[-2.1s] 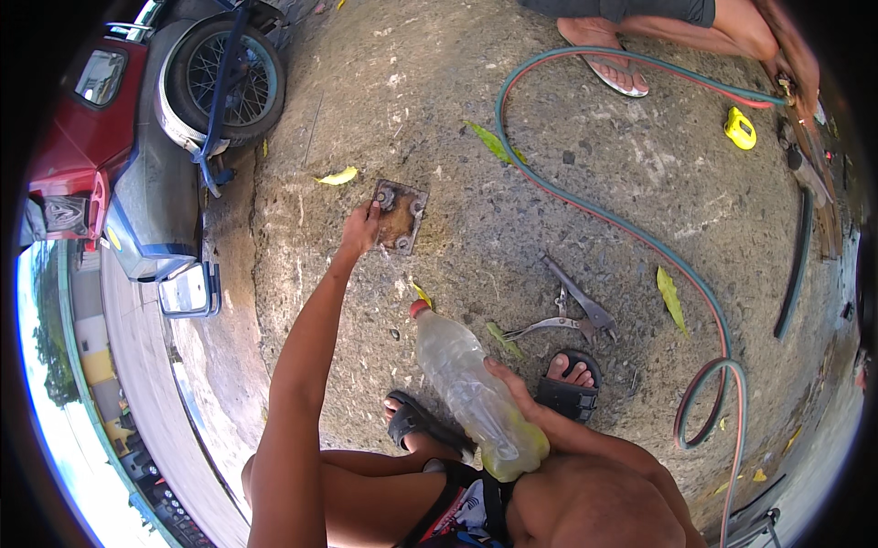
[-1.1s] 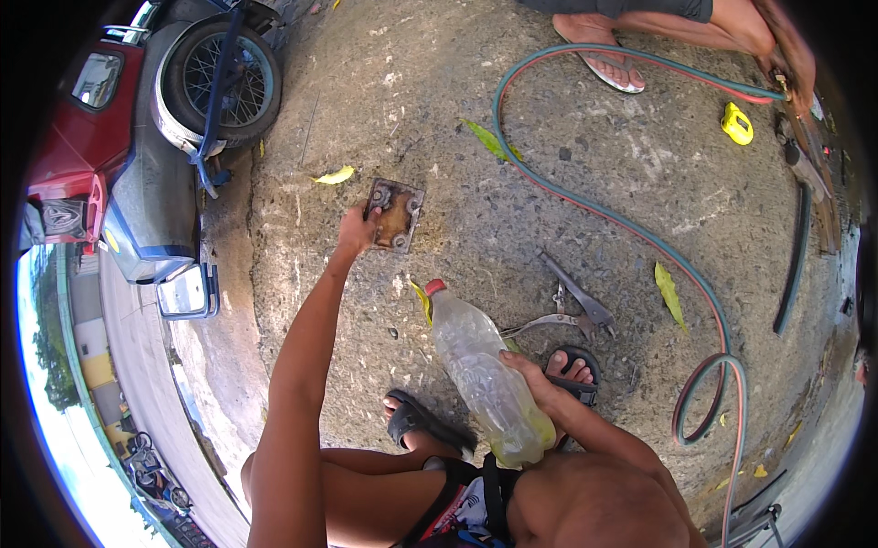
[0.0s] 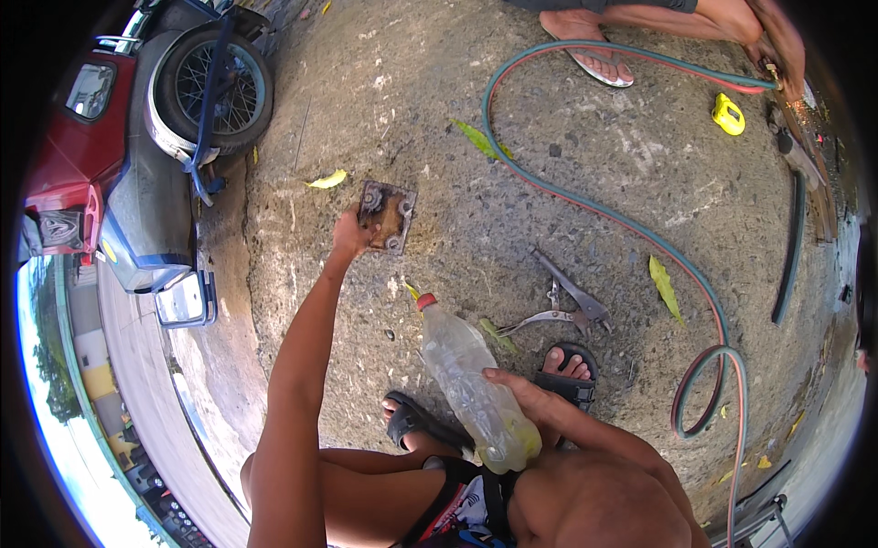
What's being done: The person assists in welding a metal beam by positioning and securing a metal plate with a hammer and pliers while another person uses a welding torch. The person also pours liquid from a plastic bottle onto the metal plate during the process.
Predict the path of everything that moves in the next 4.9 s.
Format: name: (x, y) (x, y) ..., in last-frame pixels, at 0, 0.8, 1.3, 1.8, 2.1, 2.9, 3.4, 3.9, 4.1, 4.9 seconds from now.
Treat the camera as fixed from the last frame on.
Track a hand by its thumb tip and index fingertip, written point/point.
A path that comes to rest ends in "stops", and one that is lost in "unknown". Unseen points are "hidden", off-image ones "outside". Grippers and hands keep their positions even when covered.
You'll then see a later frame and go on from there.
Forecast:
clear plastic bottle with red cap: (477, 385) (474, 384) (480, 383) (481, 383) (484, 385) (471, 372) (483, 367) (509, 375) (504, 378) (489, 385)
rusty square metal plate with four holes: (386, 218) (385, 219) (386, 218) (387, 207) (387, 222) (403, 228) (422, 188) (456, 194) (443, 197) (461, 213)
left hand: (379, 227)/(364, 210) (378, 227)/(362, 210) (379, 223)/(364, 212) (369, 226)/(382, 208) (364, 253)/(380, 229) (382, 262)/(398, 193) (434, 213)/(409, 159) (431, 166)/(464, 188) (419, 170)/(457, 189) (450, 183)/(489, 204)
right hand: (481, 369)/(459, 382) (471, 378)/(462, 365) (475, 370)/(466, 361) (478, 372)/(465, 367) (487, 368)/(469, 378) (480, 349)/(460, 351) (491, 350)/(479, 349) (511, 370)/(504, 353) (506, 372)/(501, 354) (492, 375)/(485, 351)

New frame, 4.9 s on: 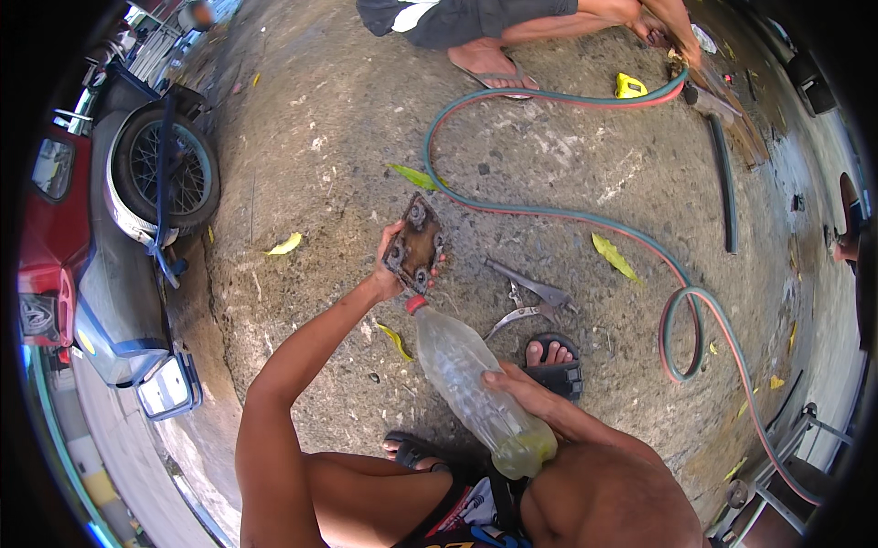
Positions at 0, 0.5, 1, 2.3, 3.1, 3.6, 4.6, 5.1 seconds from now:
clear plastic bottle with red cap: (480, 389) (481, 391) (483, 388) (487, 383) (478, 395) (478, 394) (454, 374) (525, 375)
rusty square metal plate with four holes: (414, 244) (411, 243) (399, 227) (412, 242) (403, 245) (412, 261) (481, 234) (752, 253)
left hand: (399, 219)/(438, 231) (400, 222)/(426, 231) (429, 240)/(365, 223) (430, 263)/(386, 215) (380, 216)/(433, 235) (399, 221)/(441, 246) (503, 263)/(495, 199) (744, 284)/(770, 263)
right hand: (480, 377)/(468, 362) (480, 380)/(469, 364) (483, 376)/(469, 366) (487, 370)/(482, 358) (471, 389)/(472, 361) (471, 385)/(467, 360) (484, 418)/(468, 347) (513, 390)/(530, 320)

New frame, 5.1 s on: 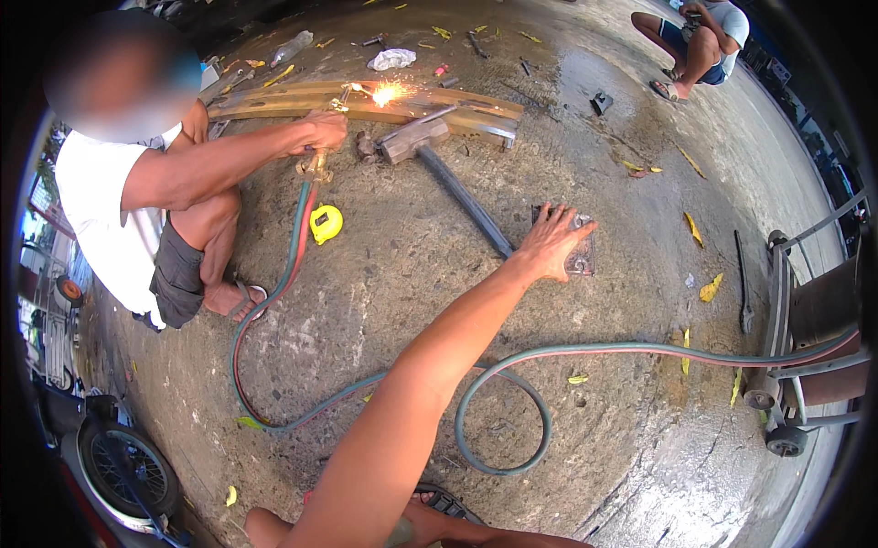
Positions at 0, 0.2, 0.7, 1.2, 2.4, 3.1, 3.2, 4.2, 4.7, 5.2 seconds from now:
clear plastic bottle with red cap: (395, 530) (392, 525) (343, 543) outside (101, 243) (153, 185) (154, 183) (141, 162) (151, 172) (165, 170)
left hand: (575, 283)/(592, 228) (582, 286)/(592, 245) (244, 476)/(237, 461) unknown
right hand: (390, 545)/(375, 489) (391, 544)/(376, 487) outside/(329, 523) unknown

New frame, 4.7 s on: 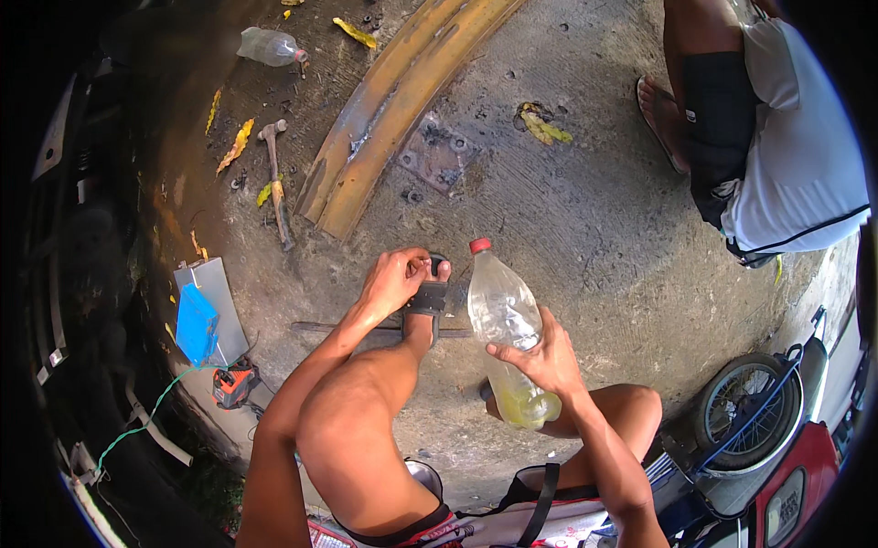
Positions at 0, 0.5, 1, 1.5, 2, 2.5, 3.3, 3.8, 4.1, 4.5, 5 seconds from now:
clear plastic bottle with red cap: (510, 336) (501, 295) (497, 300) (504, 301) (502, 305) (504, 301) (483, 314) (489, 311) stops
rusty square metal plate with four holes: (438, 153) (438, 153) (438, 153) (438, 153) (434, 162) (433, 173) stops
small dark metal piece: hidden (435, 186) (429, 187) (426, 190) (427, 208) (411, 219) (409, 229) (426, 253) (437, 251) (439, 252) (445, 253)
left hand: (428, 271)/(423, 258) (409, 213)/(412, 201) (430, 191)/(429, 181) (429, 193)/(429, 183) (432, 208)/(432, 203) (417, 219)/(420, 214) (408, 233)/(408, 228) (431, 255)/(430, 245) (437, 256)/(438, 246) (440, 258)/(440, 247) (445, 258)/(445, 246)
right hand: (492, 353)/(529, 313) (490, 326)/(517, 280) (487, 333)/(514, 288) (492, 332)/(521, 287) (493, 335)/(520, 291) (494, 329)/(519, 290) (467, 326)/(494, 297) (475, 325)/(504, 294) (479, 329)/(508, 297) stops

